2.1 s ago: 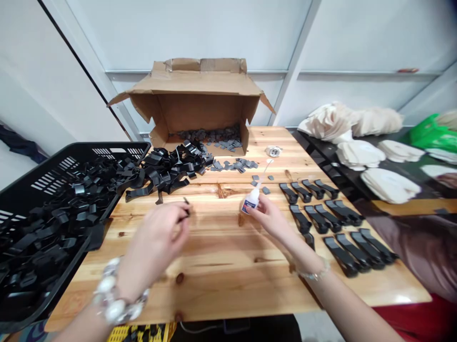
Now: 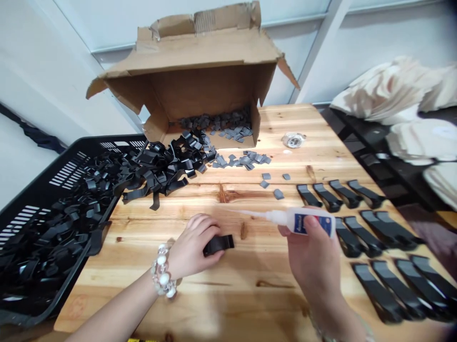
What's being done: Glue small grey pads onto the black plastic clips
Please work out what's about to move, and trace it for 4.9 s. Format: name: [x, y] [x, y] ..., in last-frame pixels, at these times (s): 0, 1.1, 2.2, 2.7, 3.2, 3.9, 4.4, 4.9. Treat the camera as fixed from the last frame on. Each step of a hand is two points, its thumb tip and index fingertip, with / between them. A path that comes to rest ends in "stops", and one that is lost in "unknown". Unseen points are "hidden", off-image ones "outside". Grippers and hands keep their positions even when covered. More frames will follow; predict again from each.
white glue bottle: [303, 221] [274, 218] [268, 214] [266, 217] [277, 192] [236, 203] stops
black plastic clip: [218, 244] [223, 235] [224, 234] [224, 234] [220, 229] [213, 218] [212, 216] [211, 215]
small grey pad: [264, 184] [264, 184] [264, 184] [264, 184] [264, 184] [264, 184] [263, 185] [273, 181]
left hand: [219, 250]/[223, 237] [225, 241]/[226, 228] [225, 241]/[225, 229] [225, 241]/[225, 229] [221, 236]/[218, 228] [225, 223]/[217, 224] [224, 223]/[216, 223] [220, 220]/[214, 221]
right hand: [305, 213]/[304, 213] [264, 205]/[274, 202] [263, 203]/[272, 200] [261, 205]/[270, 203] [283, 186]/[284, 187] [238, 208]/[241, 197] [262, 191]/[264, 188] [266, 185]/[274, 183]

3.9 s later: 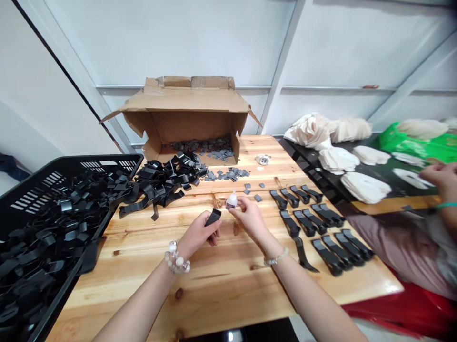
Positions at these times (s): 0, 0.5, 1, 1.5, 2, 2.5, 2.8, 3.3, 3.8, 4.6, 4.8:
small grey pad: [247, 191] [246, 193] [254, 186] [230, 211] [217, 217] [217, 217] [222, 210] [219, 213] stops
left hand: [223, 219]/[215, 223] [222, 220]/[215, 223] [219, 218]/[213, 221] [217, 215]/[212, 217] [215, 219]/[210, 216] [215, 219]/[210, 215] [216, 219]/[213, 213] [220, 225]/[221, 217] [223, 226]/[222, 218] stops
right hand: [231, 210]/[232, 202] [247, 196]/[247, 194] [250, 187]/[255, 186] [235, 212]/[232, 214] [225, 218]/[219, 222] [219, 220]/[217, 210] [225, 211]/[224, 209] [221, 213]/[225, 212] [221, 213]/[225, 214] [221, 214]/[229, 211] [221, 215]/[229, 212]

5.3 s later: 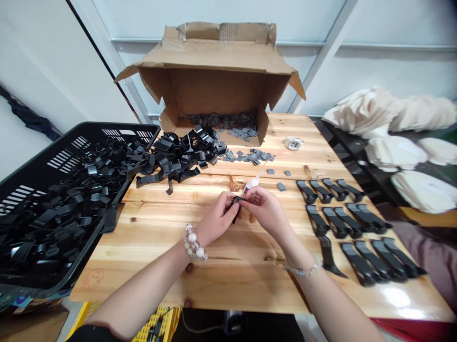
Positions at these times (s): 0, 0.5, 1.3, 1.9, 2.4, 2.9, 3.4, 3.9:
black plastic clip: [235, 208] [230, 214] [232, 215] [224, 201] [230, 208] [237, 216] [232, 216] [232, 215]
small grey pad: [237, 199] [235, 201] [233, 201] [219, 190] [226, 196] [234, 204] [228, 204] [228, 204]
bunch of padded black clips: [381, 261] [381, 261] [381, 261] [381, 261] [381, 261] [381, 261] [379, 259] [359, 255]
left hand: [240, 206]/[240, 202] [235, 198]/[236, 200] [240, 204]/[239, 201] [229, 191]/[221, 190] [235, 197]/[227, 198] [242, 204]/[234, 206] [233, 204]/[231, 196] [310, 286]/[308, 257]
right hand: [238, 202]/[247, 201] [237, 203]/[239, 198] [239, 204]/[238, 200] [231, 203]/[234, 203] [281, 233]/[280, 232] [345, 260]/[338, 258] [335, 262]/[342, 253] [390, 251]/[384, 247]

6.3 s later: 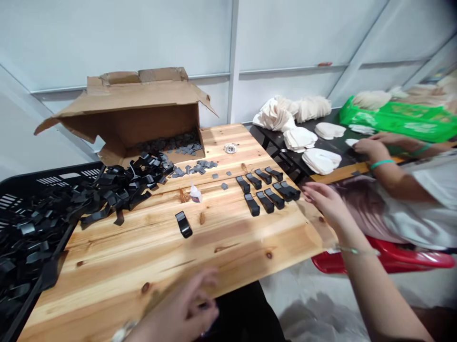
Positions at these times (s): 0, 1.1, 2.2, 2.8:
bunch of padded black clips: [266, 192] [257, 186] [245, 201] [139, 267]
right hand: [303, 189]/[303, 185] [255, 181]/[255, 180] [250, 201]/[249, 200] [134, 282]/[135, 278]

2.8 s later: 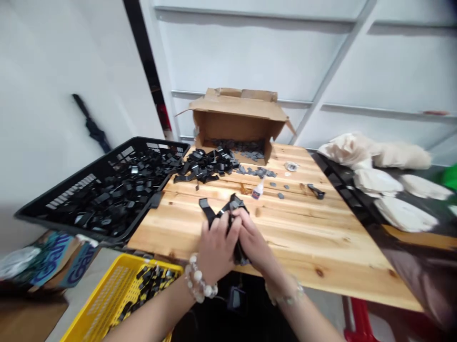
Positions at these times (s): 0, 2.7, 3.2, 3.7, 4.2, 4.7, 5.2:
black plastic clip: hidden [242, 208] [276, 204] [308, 195] stops
small grey pad: hidden [240, 202] [271, 197] [304, 191] stops
handful of black clips: hidden hidden hidden [210, 164] [205, 159] [211, 178] [219, 193]
right hand: [233, 221]/[230, 220] [243, 213]/[247, 199] [275, 206]/[280, 195] [303, 195]/[312, 189] [255, 196]/[256, 190] [256, 195]/[255, 197] [256, 196]/[256, 198]

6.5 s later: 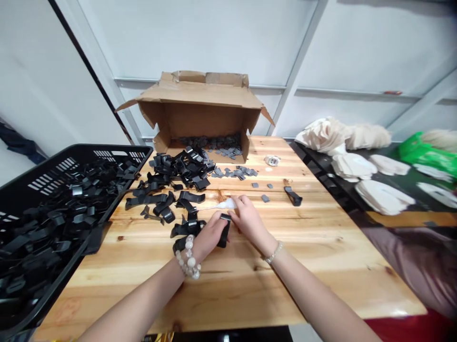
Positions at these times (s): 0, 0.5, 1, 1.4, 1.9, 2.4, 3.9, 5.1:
white glue bottle: [228, 203] [243, 199] stops
black plastic clip: [224, 230] [234, 243] [228, 238] [226, 237] [227, 234] [225, 235] [226, 237] [229, 235]
small grey pad: hidden hidden hidden [253, 169] [276, 163] [237, 232] [241, 224] hidden
left hand: [228, 219]/[230, 223] [240, 231]/[239, 231] [242, 231]/[242, 224] [238, 227]/[243, 224] [231, 223]/[240, 227] [232, 225]/[237, 234] [229, 216]/[236, 235] [240, 230]/[238, 227]
right hand: [231, 211]/[229, 197] [242, 201]/[244, 198] [244, 208]/[241, 197] [249, 169]/[251, 166] [275, 167]/[275, 164] [246, 234]/[239, 233] [244, 226]/[243, 226] [244, 206]/[249, 194]

